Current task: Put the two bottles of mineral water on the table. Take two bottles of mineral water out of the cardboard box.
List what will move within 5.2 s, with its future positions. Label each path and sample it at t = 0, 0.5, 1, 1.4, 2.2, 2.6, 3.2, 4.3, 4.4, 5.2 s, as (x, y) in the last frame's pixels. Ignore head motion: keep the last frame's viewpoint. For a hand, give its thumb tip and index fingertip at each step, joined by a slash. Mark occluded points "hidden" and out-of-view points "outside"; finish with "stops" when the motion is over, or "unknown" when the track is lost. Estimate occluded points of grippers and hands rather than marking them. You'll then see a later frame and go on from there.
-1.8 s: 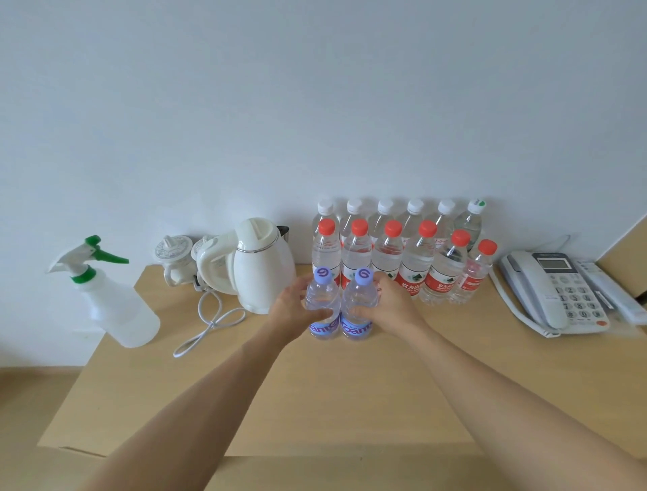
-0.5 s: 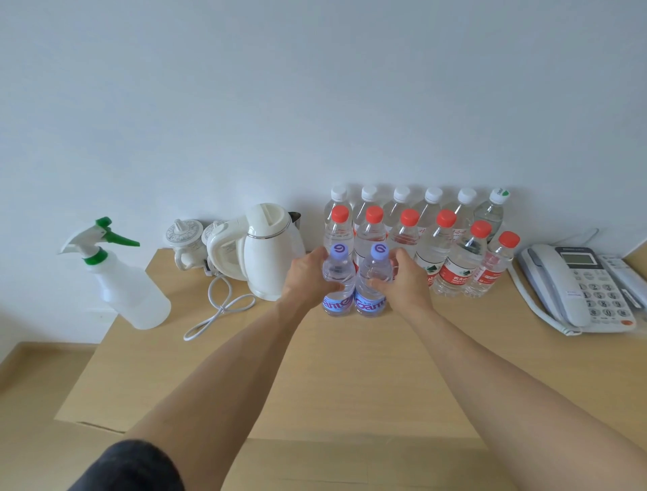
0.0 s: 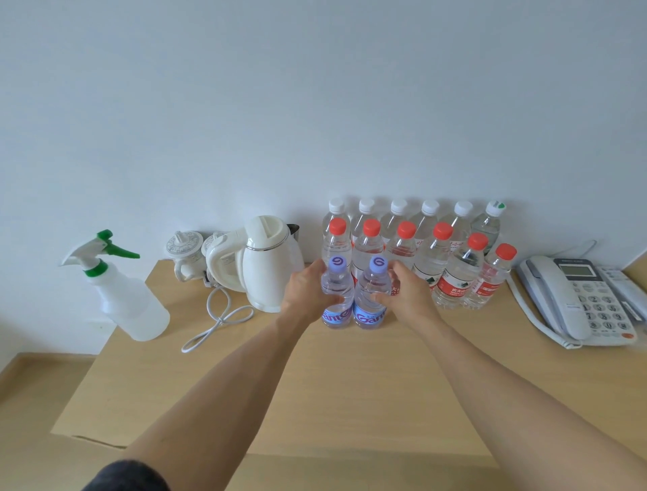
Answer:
left hand: (342, 296)/(328, 273) (342, 297)/(327, 272) (321, 283)/(320, 269) (332, 238)/(332, 225) (446, 230)/(435, 223) (549, 270)/(530, 257) outside unknown
right hand: (372, 298)/(380, 275) (371, 296)/(380, 273) (385, 301)/(383, 270) (390, 287)/(398, 257) (487, 287)/(499, 278) (600, 337)/(630, 317) outside unknown

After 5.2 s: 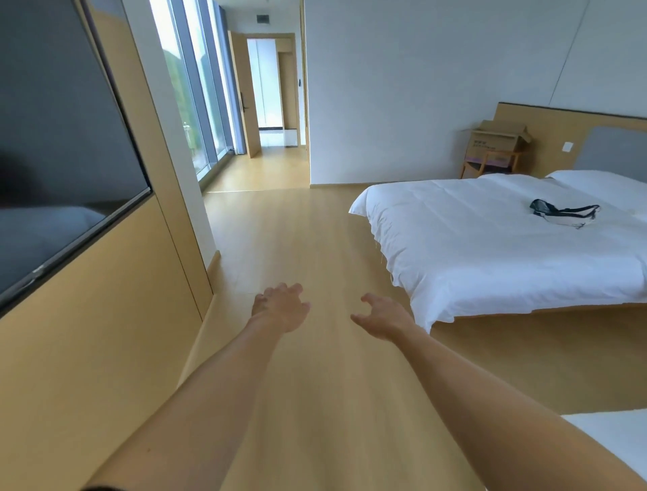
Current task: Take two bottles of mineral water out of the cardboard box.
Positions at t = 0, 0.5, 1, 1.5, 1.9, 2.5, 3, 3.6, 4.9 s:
left hand: (307, 298)/(298, 287) (322, 234)/(315, 229) (314, 194)/(310, 192) (309, 176)/(306, 175) (310, 157)/(306, 156) (316, 152)/(313, 151) (316, 141)/(316, 139) (318, 133)/(316, 132) (351, 124)/(353, 125)
right hand: (352, 313)/(362, 298) (353, 247)/(360, 239) (338, 205)/(347, 200) (328, 181)/(335, 180) (326, 163)/(331, 161) (332, 157)/(337, 155) (328, 144)/(332, 142) (331, 137)/(334, 136) (359, 128)/(365, 128)

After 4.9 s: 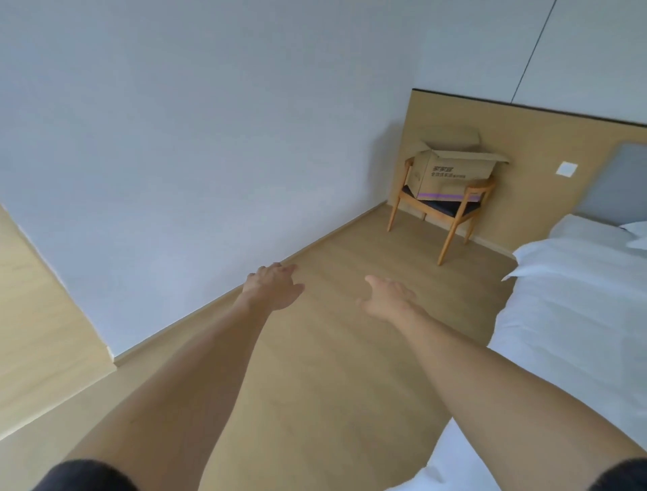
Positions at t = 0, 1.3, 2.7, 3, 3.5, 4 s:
left hand: (300, 281)/(294, 268) (434, 179)/(434, 176) (496, 145)/(493, 146) (491, 140)/(490, 140) (472, 136)/(469, 135) (443, 149)/(439, 149)
right hand: (355, 299)/(368, 279) (455, 191)/(466, 187) (508, 152)/(513, 153) (507, 145)/(513, 144) (488, 137)/(491, 135) (465, 143)/(465, 142)

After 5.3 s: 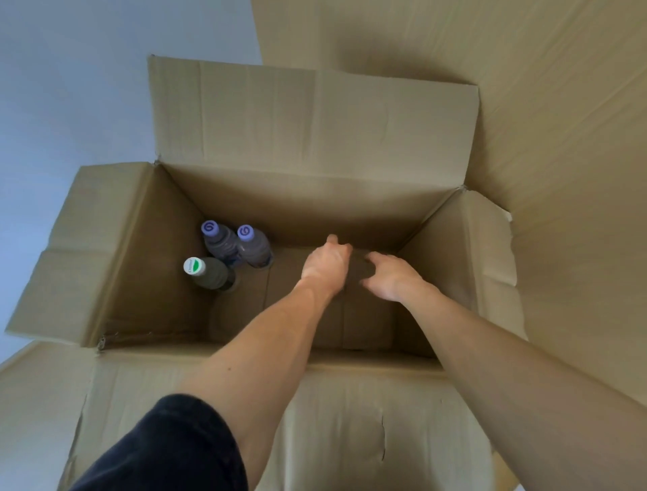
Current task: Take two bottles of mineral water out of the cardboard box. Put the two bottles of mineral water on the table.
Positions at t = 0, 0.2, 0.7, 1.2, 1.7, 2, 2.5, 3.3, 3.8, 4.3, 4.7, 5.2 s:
green-label water bottle with white cap: (211, 273) (211, 273) (211, 273) (216, 280) (264, 314) (281, 300) (285, 298) (258, 297) (286, 271) (297, 257) (296, 242) (175, 276)
green-label water bottle with white cap: (324, 277) (336, 275) (332, 278) (332, 278) (332, 278) (332, 278) (332, 278) (330, 277) (332, 282) (354, 256) (352, 243) (261, 246)
left hand: (337, 268)/(344, 254) (332, 268)/(334, 254) (232, 258)/(230, 242) (211, 266)/(211, 259) (230, 319)/(237, 291) (245, 313)/(265, 285) (272, 299)/(289, 276) (260, 306)/(258, 285) (292, 288)/(290, 264) (308, 268)/(308, 240) (293, 227)/(308, 225) (177, 257)/(195, 238)
right hand: (360, 280)/(366, 251) (357, 283)/(364, 253) (339, 280)/(348, 250) (342, 286)/(352, 256) (346, 282)/(355, 251) (355, 283)/(363, 251) (343, 293)/(350, 255) (327, 296)/(331, 262) (328, 292)/(331, 264) (357, 241)/(351, 235) (352, 196)/(325, 211) (244, 187)/(217, 220)

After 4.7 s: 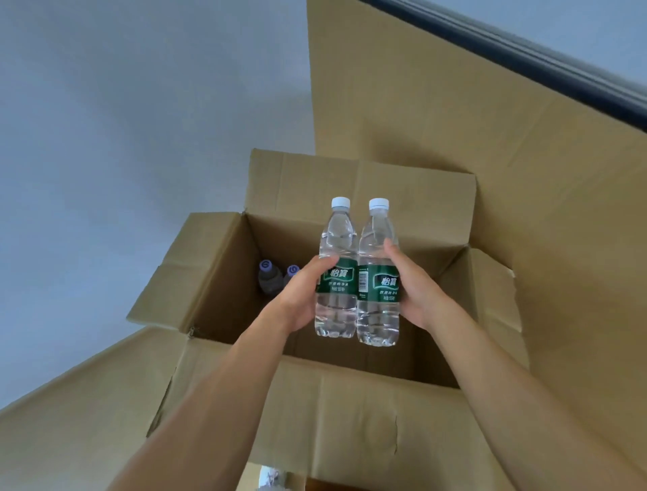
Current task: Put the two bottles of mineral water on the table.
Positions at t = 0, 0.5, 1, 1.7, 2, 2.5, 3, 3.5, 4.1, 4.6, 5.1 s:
green-label water bottle with white cap: (338, 271) (266, 275) outside hidden hidden hidden hidden hidden hidden hidden hidden
green-label water bottle with white cap: (378, 275) (318, 265) (95, 364) outside outside hidden hidden hidden hidden hidden hidden
left hand: (337, 260)/(346, 262) (271, 263)/(275, 257) (7, 396)/(35, 363) unknown
right hand: (380, 240)/(360, 251) (315, 225)/(292, 247) (49, 325)/(57, 359) outside unknown

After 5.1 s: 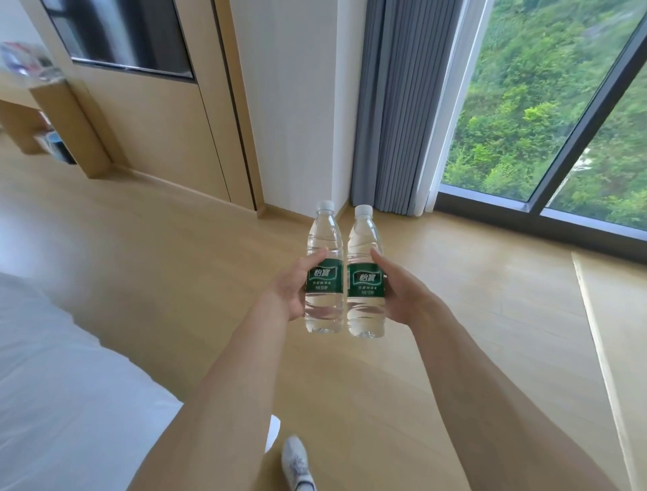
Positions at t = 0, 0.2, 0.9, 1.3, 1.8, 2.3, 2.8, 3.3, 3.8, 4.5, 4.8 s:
green-label water bottle with white cap: (325, 270) (321, 244) (250, 177) (201, 167) (171, 151) (133, 142) (83, 129) (47, 120) (27, 112) outside outside
green-label water bottle with white cap: (365, 274) (355, 246) (275, 177) (225, 165) (196, 145) (154, 135) (104, 122) (66, 114) (45, 109) outside outside
left hand: (333, 254)/(343, 271) (328, 228)/(336, 244) (251, 158)/(262, 176) (199, 150)/(207, 168) (165, 135)/(177, 150) (127, 125)/(140, 141) (75, 112)/(90, 129) (40, 105)/(54, 121) (20, 98)/(35, 113) outside outside
right hand: (366, 251)/(350, 267) (355, 224)/(340, 238) (268, 161)/(265, 176) (218, 152)/(215, 168) (189, 132)/(186, 147) (146, 124)/(145, 139) (94, 109)/(93, 125) (53, 102)/(54, 117) (32, 96)/(33, 112) outside outside

